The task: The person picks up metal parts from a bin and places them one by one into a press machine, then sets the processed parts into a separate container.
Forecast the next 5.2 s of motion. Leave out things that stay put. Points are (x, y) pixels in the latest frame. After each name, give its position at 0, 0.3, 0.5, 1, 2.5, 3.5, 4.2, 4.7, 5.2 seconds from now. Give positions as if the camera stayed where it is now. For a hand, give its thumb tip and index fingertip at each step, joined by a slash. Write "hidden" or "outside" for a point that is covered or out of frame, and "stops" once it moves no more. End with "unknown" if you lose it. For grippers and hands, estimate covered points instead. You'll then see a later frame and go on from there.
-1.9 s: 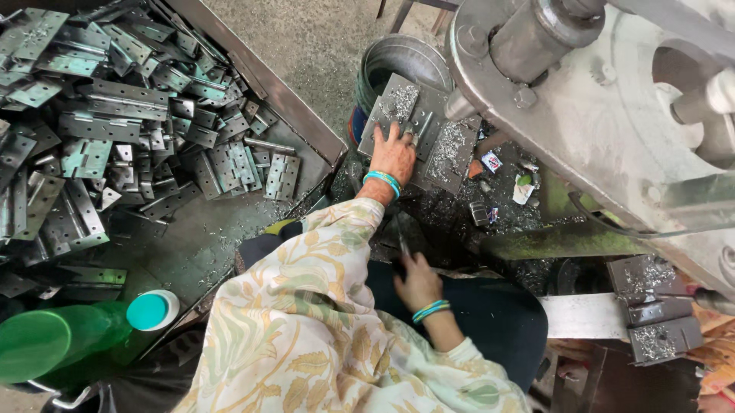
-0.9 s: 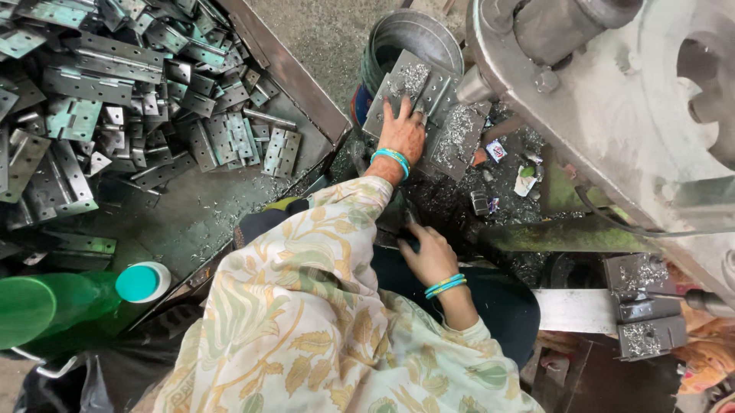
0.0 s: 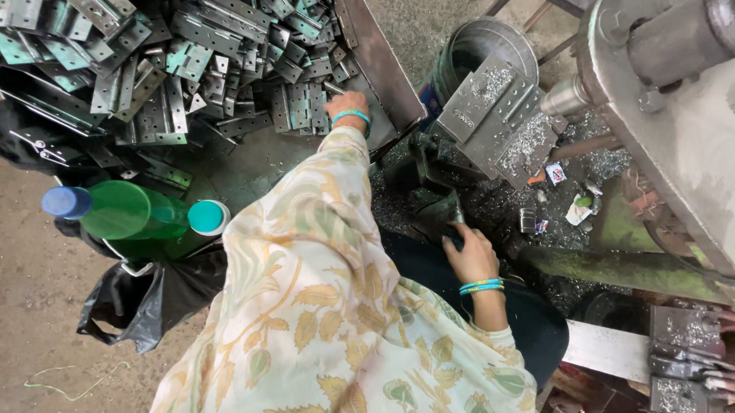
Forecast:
steel hinge: (340, 129) (337, 129) (336, 118) (425, 65) (501, 118) (502, 112) (511, 100) (520, 101) (520, 94)
press lever with black handle: (455, 216) (456, 215) (455, 211) (472, 206) (476, 205) (465, 207) (444, 223) (452, 220) (457, 213)
left hand: (359, 106)/(357, 104) (358, 115)/(352, 111) (349, 110)/(347, 105) (402, 80)/(425, 39) (471, 147)/(477, 139) (480, 143)/(480, 134) (482, 133)/(486, 123) (491, 126)/(489, 121) (490, 129)/(496, 113)
right hand: (445, 240)/(453, 224) (443, 240)/(450, 223) (441, 239)/(449, 222) (445, 233)/(453, 216) (446, 236)/(459, 217) (442, 239)/(450, 228) (424, 254)/(431, 240) (429, 249)/(438, 235) (438, 243)/(449, 230)

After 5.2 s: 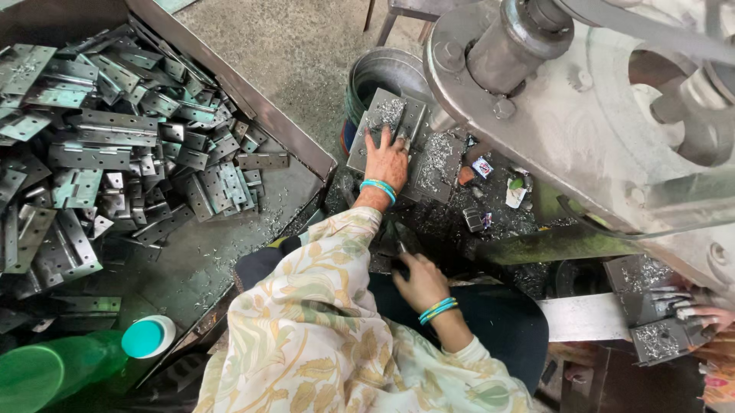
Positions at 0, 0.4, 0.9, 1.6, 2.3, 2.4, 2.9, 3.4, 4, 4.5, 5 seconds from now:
steel hinge: (413, 124) (416, 121) (402, 164) (447, 173) (406, 155) (407, 154) (407, 154) (413, 150) (416, 135) (420, 128) (418, 113)
press lever with black handle: (401, 244) (397, 249) (406, 241) (409, 246) (409, 246) (405, 246) (403, 250) (399, 255) (398, 253) (397, 258) (392, 257)
left hand: (405, 156)/(406, 140) (406, 151)/(405, 139) (389, 192)/(389, 180) (412, 170)/(416, 158) (398, 176)/(397, 165) (399, 176)/(398, 170) (400, 175)/(398, 167) (400, 174)/(397, 166) (404, 166)/(402, 156) (404, 158)/(403, 148) (407, 155)/(406, 144)
right hand: (396, 276)/(402, 259) (390, 289)/(394, 269) (396, 268)/(400, 252) (456, 189)/(463, 174) (411, 227)/(414, 204) (405, 260)/(412, 230) (394, 281)/(401, 263) (391, 290)/(394, 274) (392, 289)/(397, 271) (389, 289)/(393, 274) (384, 288)/(386, 273)

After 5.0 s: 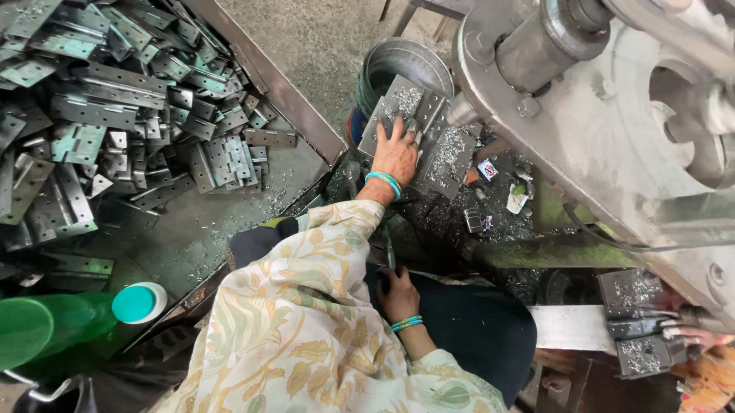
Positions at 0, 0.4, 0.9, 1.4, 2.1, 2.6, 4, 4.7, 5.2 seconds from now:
steel hinge: hidden hidden (226, 148) (259, 156) (261, 151) (347, 109) (417, 137) (419, 126) (420, 121)
small stack of steel hinges: (230, 161) (230, 161) (209, 159) (235, 171) stops
press lever with black handle: (389, 252) (391, 233) (387, 231) (390, 228) (397, 229) (407, 232) (394, 242) (386, 243) (392, 240)
left hand: (415, 153)/(414, 142) (339, 125)/(321, 101) (236, 148)/(228, 145) (279, 158)/(275, 155) (280, 162)/(249, 146) (352, 130)/(340, 104) (406, 155)/(407, 145) (407, 153)/(407, 142) (410, 141)/(410, 133)
right hand: (378, 283)/(381, 269) (395, 257)/(401, 239) (392, 253)/(397, 235) (394, 251)/(399, 234) (397, 253)/(402, 235) (395, 254)/(401, 235) (382, 281)/(388, 260) (374, 273)/(377, 260) (382, 277)/(388, 258)

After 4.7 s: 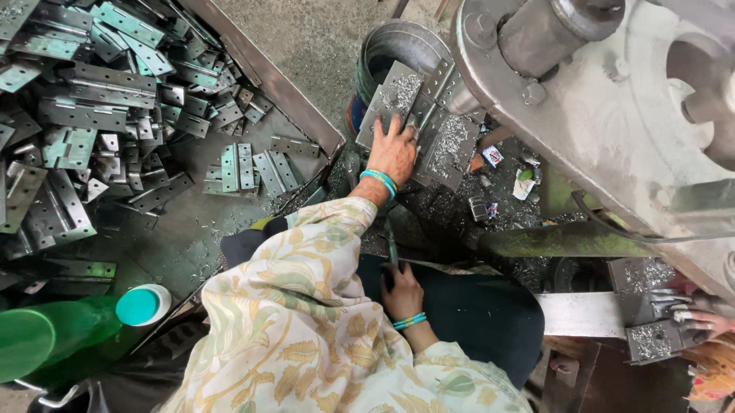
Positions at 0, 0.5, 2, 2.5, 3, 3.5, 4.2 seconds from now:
steel hinge: (424, 124) (425, 118) (410, 157) (417, 171) (315, 144) (252, 142) (239, 147)
press lever with black handle: (392, 249) (397, 246) (403, 237) (400, 227) (400, 171) stops
left hand: (412, 152)/(411, 141) (414, 140)/(414, 131) (394, 191)/(396, 179) (407, 174)/(410, 159) (295, 147)/(285, 138) (225, 147)/(215, 140) (216, 144)/(208, 138)
right hand: (381, 275)/(384, 263) (389, 279)/(395, 260) (395, 269)/(401, 251) (395, 261)/(405, 236) (501, 291)/(518, 273) (574, 311)/(568, 302) (558, 326)/(535, 321)

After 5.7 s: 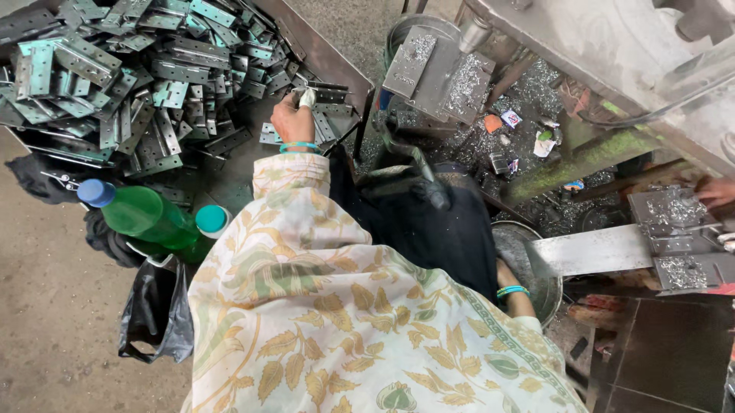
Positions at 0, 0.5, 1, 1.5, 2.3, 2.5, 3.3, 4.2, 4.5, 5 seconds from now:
steel hinge: (323, 93) (329, 94) (331, 86) (334, 88) (341, 96) (373, 108) (397, 93) (391, 94) (429, 102) (426, 94)
press lever with black handle: (423, 166) (423, 166) (423, 166) (423, 166) (423, 166) (423, 166) (423, 166) (426, 128) (428, 132) (429, 123)
left hand: (308, 96)/(300, 90) (318, 97)/(311, 93) (320, 96)/(315, 92) (326, 99)/(322, 96) (326, 107)/(321, 99) (346, 113)/(343, 107) (367, 97)/(372, 88) (390, 100)/(379, 90) (417, 125)/(411, 116) (414, 120)/(415, 111)
right hand: (475, 245)/(472, 244) (484, 208)/(488, 192) (420, 172)/(424, 165) (408, 138)/(412, 133) (425, 184)/(427, 175) (422, 181)/(421, 167) (480, 143)/(478, 133) (448, 112)/(448, 98) (447, 128)/(443, 109) (444, 129)/(444, 108)

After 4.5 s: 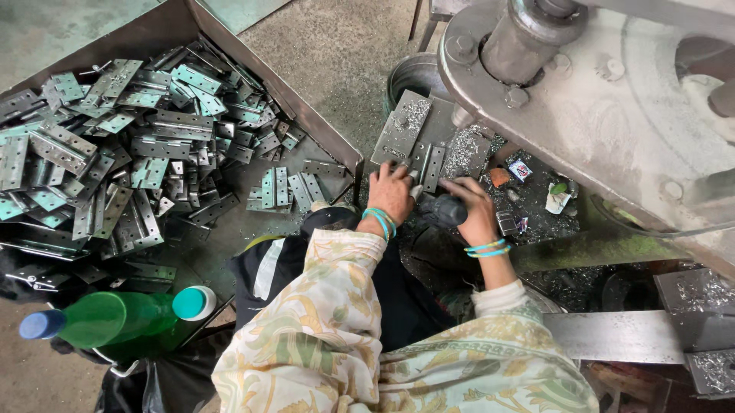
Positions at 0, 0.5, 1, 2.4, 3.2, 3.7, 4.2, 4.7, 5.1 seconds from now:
steel hinge: (427, 168) (425, 157) (430, 148) (435, 134) (438, 126) stops
steel hinge: (305, 190) (305, 190) (305, 190) (305, 190) (305, 190) (305, 190) (295, 186) (302, 184) (366, 140)
press lever with black handle: (427, 203) (426, 205) (415, 255) (417, 254) (422, 238) (418, 257) (410, 232) stops
left hand: (415, 190)/(409, 180) (414, 181)/(415, 171) (416, 176)/(417, 167) (422, 161)/(421, 153) (422, 161)/(423, 151) (420, 153)/(422, 138) (301, 189)/(289, 183) (304, 187)/(283, 179) (364, 150)/(349, 116)
right hand: (448, 201)/(441, 181) (441, 214)/(440, 191) (413, 293)/(414, 267) (409, 278)/(423, 241) (419, 261)/(429, 232) (406, 275)/(421, 243) (408, 259)/(412, 237) (411, 259)/(415, 241) (411, 261)/(415, 242)

